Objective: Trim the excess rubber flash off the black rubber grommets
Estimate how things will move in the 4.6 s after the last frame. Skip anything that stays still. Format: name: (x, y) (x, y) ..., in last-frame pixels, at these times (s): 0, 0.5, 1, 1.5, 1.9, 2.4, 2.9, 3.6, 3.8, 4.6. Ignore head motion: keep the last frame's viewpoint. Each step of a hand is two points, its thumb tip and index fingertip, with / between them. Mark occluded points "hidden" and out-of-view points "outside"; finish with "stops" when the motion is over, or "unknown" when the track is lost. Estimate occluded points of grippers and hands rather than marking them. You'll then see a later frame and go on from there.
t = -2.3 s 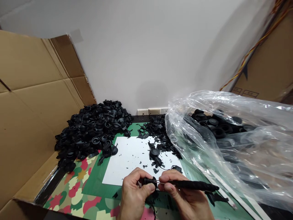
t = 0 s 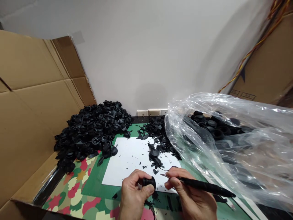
black-handled tweezers: (200, 185) (188, 186) (181, 204) (201, 181) (188, 186) (191, 192) (187, 203) (199, 188) (195, 177) (176, 169)
black rubber grommet: (149, 183) (151, 184) (152, 185) (148, 182) (150, 185) (151, 184) (150, 184) (151, 186) (148, 181) (146, 178)
left hand: (151, 188)/(152, 181) (153, 187)/(154, 183) (156, 188)/(156, 186) (150, 187)/(150, 180) (152, 187)/(153, 183) (151, 187)/(154, 184) (151, 186)/(153, 184) (153, 189)/(153, 185) (151, 185)/(149, 178) (152, 182)/(148, 173)
right hand: (172, 177)/(168, 175) (166, 185)/(162, 182) (167, 186)/(161, 184) (176, 177)/(171, 174) (166, 185)/(161, 182) (165, 187)/(160, 190) (160, 192)/(155, 192) (175, 176)/(170, 174) (171, 173)/(169, 171) (161, 174)/(160, 179)

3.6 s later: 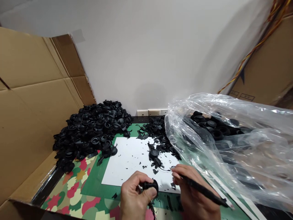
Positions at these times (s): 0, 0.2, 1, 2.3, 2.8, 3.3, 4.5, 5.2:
black-handled tweezers: (200, 188) (195, 177) (177, 170) (191, 183) (188, 185) (187, 186) (182, 203) (193, 185)
black rubber grommet: (152, 186) (148, 181) (146, 178) (147, 180) (148, 181) (150, 183) stops
left hand: (154, 190)/(154, 185) (151, 185)/(149, 178) (152, 183)/(148, 173) (149, 182)/(149, 179) (150, 183)/(150, 180) (152, 184)/(154, 182) (154, 184)/(154, 184) (153, 187)/(152, 182)
right hand: (175, 176)/(171, 174) (172, 174)/(170, 171) (161, 174)/(160, 180) (170, 181)/(162, 174) (165, 183)/(162, 180) (164, 184)/(160, 186) (161, 190)/(156, 191) (171, 183)/(166, 182)

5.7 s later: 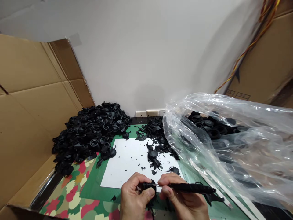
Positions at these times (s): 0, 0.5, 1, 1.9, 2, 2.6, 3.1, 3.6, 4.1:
black-handled tweezers: (187, 188) (190, 189) (191, 195) (195, 183) (191, 185) (188, 188) (192, 198) (166, 169) (169, 171)
black rubber grommet: (150, 186) (151, 188) (151, 187) (150, 187) (150, 187) (150, 188) (154, 195) (145, 180) (151, 181)
left hand: (152, 190)/(152, 185) (153, 191)/(153, 187) (152, 190)/(154, 187) (151, 190)/(152, 185) (152, 190)/(152, 186) (152, 191)/(153, 187) (157, 193)/(154, 189) (152, 184)/(146, 173) (156, 184)/(149, 174)
right hand: (165, 187)/(161, 187) (169, 188)/(165, 186) (166, 190)/(161, 191) (173, 181)/(168, 181) (171, 185)/(165, 184) (167, 188)/(164, 185) (172, 184)/(167, 183) (155, 179)/(153, 181) (156, 176)/(157, 186)

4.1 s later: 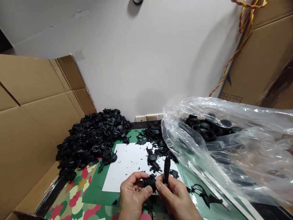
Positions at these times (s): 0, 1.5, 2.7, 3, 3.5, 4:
black-handled tweezers: (167, 172) (173, 178) (180, 169) (171, 177) (156, 190) (170, 175)
left hand: (154, 185)/(148, 176) (150, 187)/(151, 185) (149, 189)/(151, 185) (149, 189)/(150, 184) (148, 186)/(151, 188) (149, 189)/(151, 187)
right hand: (154, 177)/(156, 188) (159, 180)/(158, 186) (167, 175)/(167, 180) (159, 182)/(157, 189) (160, 187)/(156, 193) (163, 177)/(159, 182)

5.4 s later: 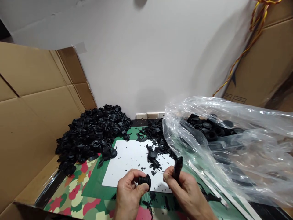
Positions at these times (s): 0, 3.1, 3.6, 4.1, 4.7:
black-handled tweezers: (177, 171) (149, 198) (157, 164) (157, 129) (152, 142)
black rubber grommet: (153, 155) (153, 155) (150, 152) (137, 143) (140, 143)
left hand: (147, 185)/(146, 178) (140, 153)/(143, 152) (151, 155)/(153, 149) (136, 147)/(137, 140) (143, 147)/(140, 141)
right hand: (164, 172)/(167, 184) (140, 200)/(147, 215) (149, 167)/(151, 176) (150, 129)/(149, 132) (141, 144)/(144, 150)

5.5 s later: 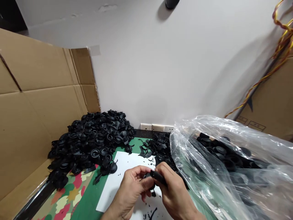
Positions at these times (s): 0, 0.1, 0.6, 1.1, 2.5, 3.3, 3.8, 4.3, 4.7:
black-handled tweezers: (159, 177) (154, 179) (173, 163) (161, 179) (163, 178) (162, 198) (164, 178) (175, 171) (155, 211)
black rubber grommet: (149, 180) (150, 185) (139, 186) (145, 189) (154, 194) (149, 189) (157, 205) (144, 190) (147, 191)
left hand: (156, 181)/(154, 174) (155, 178)/(153, 177) (142, 185)/(139, 177) (144, 182)/(144, 178) (154, 187)/(152, 181) (150, 183)/(145, 185) (167, 208)/(158, 204) (144, 185)/(143, 181) (148, 187)/(145, 182)
right hand: (157, 175)/(157, 183) (154, 180)/(154, 184) (168, 162)/(165, 161) (151, 180)/(149, 186) (156, 183)/(163, 194) (158, 191)/(154, 192) (164, 168)/(164, 177) (167, 168)/(164, 173) (158, 195)/(149, 197)

